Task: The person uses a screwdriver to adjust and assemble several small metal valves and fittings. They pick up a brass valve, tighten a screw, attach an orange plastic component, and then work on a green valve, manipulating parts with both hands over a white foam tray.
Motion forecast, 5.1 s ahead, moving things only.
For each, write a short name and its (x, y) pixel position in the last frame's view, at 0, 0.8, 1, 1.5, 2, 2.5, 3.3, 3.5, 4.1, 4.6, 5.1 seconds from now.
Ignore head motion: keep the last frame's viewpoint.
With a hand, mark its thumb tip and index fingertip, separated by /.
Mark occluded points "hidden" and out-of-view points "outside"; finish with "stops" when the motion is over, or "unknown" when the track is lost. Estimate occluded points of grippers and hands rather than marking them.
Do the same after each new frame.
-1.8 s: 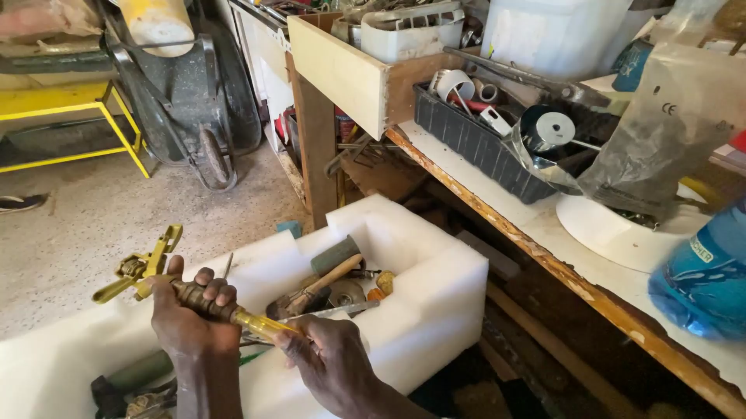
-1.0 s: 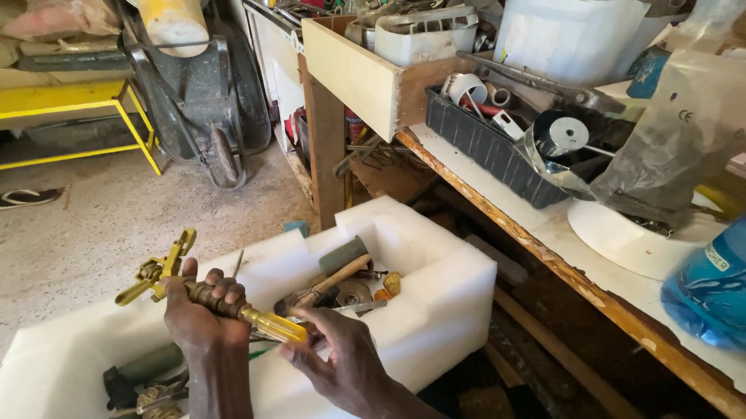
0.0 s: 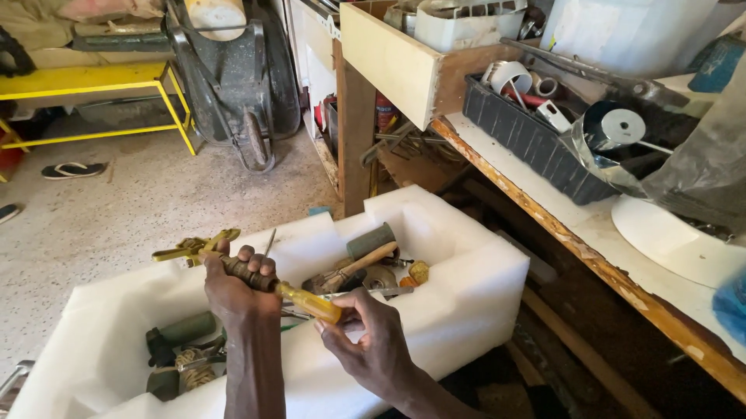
right hand: (319, 328)/(331, 310) (322, 313)/(334, 332) (310, 328)/(324, 290) (321, 318)/(323, 325) (312, 322)/(337, 337) (315, 318)/(339, 341) (314, 336)/(324, 293) (315, 329)/(328, 323) (319, 318)/(332, 333) (310, 329)/(333, 333) (320, 313)/(329, 330)

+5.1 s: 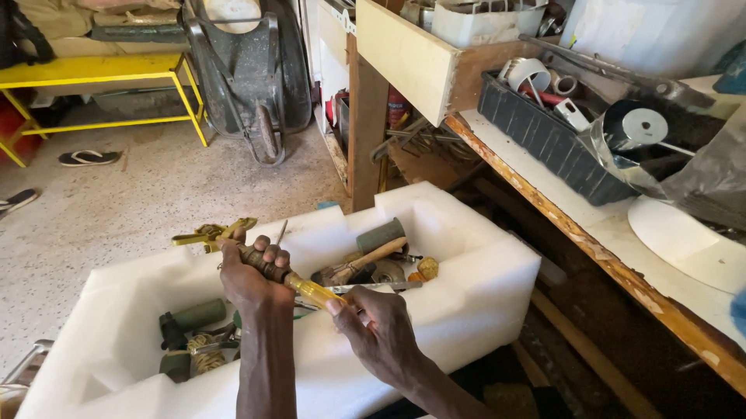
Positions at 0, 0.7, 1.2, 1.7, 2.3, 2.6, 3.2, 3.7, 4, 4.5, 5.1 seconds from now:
right hand: (332, 304)/(339, 322) (324, 314)/(340, 319) (321, 314)/(343, 329) (325, 310)/(333, 313) (320, 319)/(333, 313) (325, 316)/(332, 300) (332, 305)/(339, 321) (325, 318)/(334, 293) (324, 316)/(331, 318) (321, 314)/(333, 289) (322, 316)/(326, 281)

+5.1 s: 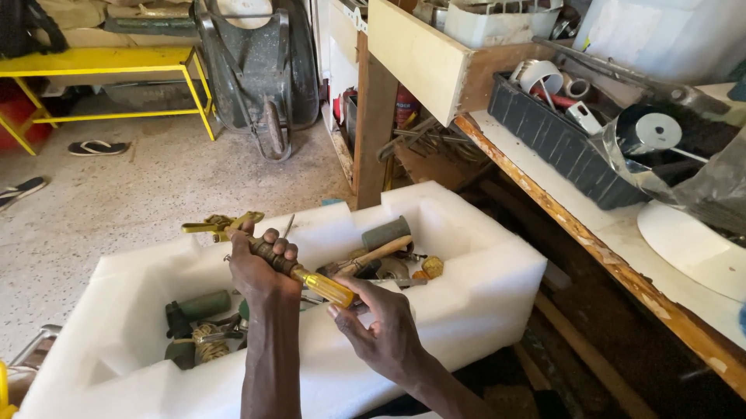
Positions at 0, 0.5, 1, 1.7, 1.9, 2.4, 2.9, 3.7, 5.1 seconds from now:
right hand: (331, 310)/(335, 277) (333, 313)/(334, 280) (333, 316)/(339, 275) (335, 307)/(337, 298) (332, 310)/(336, 294) (335, 309)/(335, 301) (328, 315)/(335, 280) (328, 313)/(334, 301) (330, 303)/(333, 290)

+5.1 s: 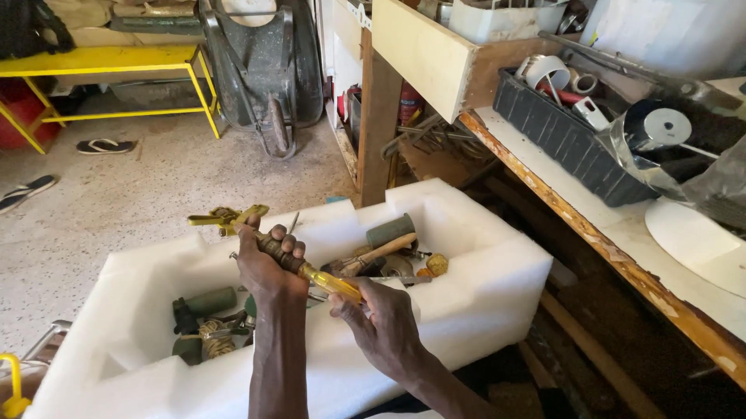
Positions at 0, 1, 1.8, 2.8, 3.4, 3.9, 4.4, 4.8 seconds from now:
right hand: (334, 299)/(337, 286) (342, 312)/(331, 278) (335, 302)/(342, 273) (332, 306)/(347, 294) (334, 302)/(339, 298) (334, 306)/(346, 308) (333, 305)/(344, 296) (334, 309)/(340, 275)

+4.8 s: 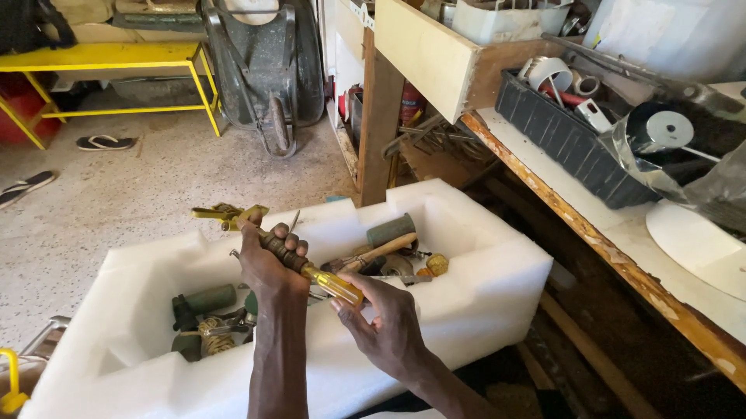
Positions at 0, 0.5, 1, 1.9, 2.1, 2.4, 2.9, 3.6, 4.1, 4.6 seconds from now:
brass sprinkler valve: (255, 233) (248, 234) (255, 224) (261, 222) (261, 225) (261, 227) (239, 230) (239, 233) (338, 242) (365, 260)
yellow-handled screwdriver: (324, 279) (386, 276) (378, 233) (368, 208) (372, 215) (375, 222) (361, 242) (350, 365) (357, 369) (364, 372)
white foam tray: (321, 294) (321, 294) (321, 294) (321, 294) (321, 294) (321, 294) (321, 294) (318, 304) (321, 308) (323, 310)
left hand: (245, 222)/(254, 211) (234, 226)/(246, 215) (238, 213)/(254, 201) (245, 208)/(271, 200) (243, 211)/(272, 201) (235, 214)/(267, 205) (220, 212)/(245, 212) (249, 240)/(258, 263) (339, 270)/(323, 283) (356, 293)/(345, 270)
right hand: (334, 305)/(341, 272) (422, 278)/(410, 275) (411, 222)/(399, 217) (375, 187)/(361, 210) (381, 194)/(368, 217) (381, 202)/(369, 222) (340, 245)/(339, 250) (339, 375)/(343, 364) unknown

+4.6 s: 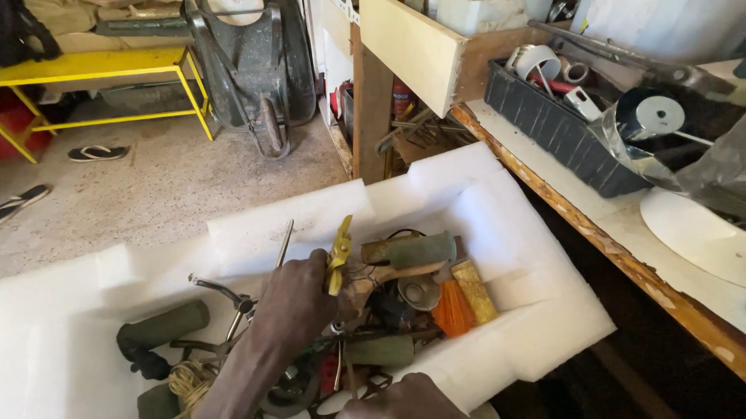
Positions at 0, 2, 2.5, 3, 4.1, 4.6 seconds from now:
brass sprinkler valve: (332, 274) (297, 308) stops
yellow-handled screwdriver: (352, 382) (370, 418) (483, 252) (421, 259) (436, 247) (415, 239)
white foam tray: (309, 320) (293, 328) stops
orange plastic component: (452, 308) (452, 308) (452, 308) (452, 308) (428, 287) (403, 273)
round silver metal fitting: (417, 291) (386, 246) (369, 254) (360, 267) (329, 325) (329, 325)
left hand: (341, 302)/(329, 279) (390, 259)/(385, 260) (366, 256)/(368, 256) (342, 257)/(339, 246) (427, 296)/(419, 256) (417, 282)/(401, 249)
right hand: outside outside (470, 253)/(454, 264) (429, 273)/(434, 270) (433, 261)/(439, 261) (404, 257)/(402, 245)

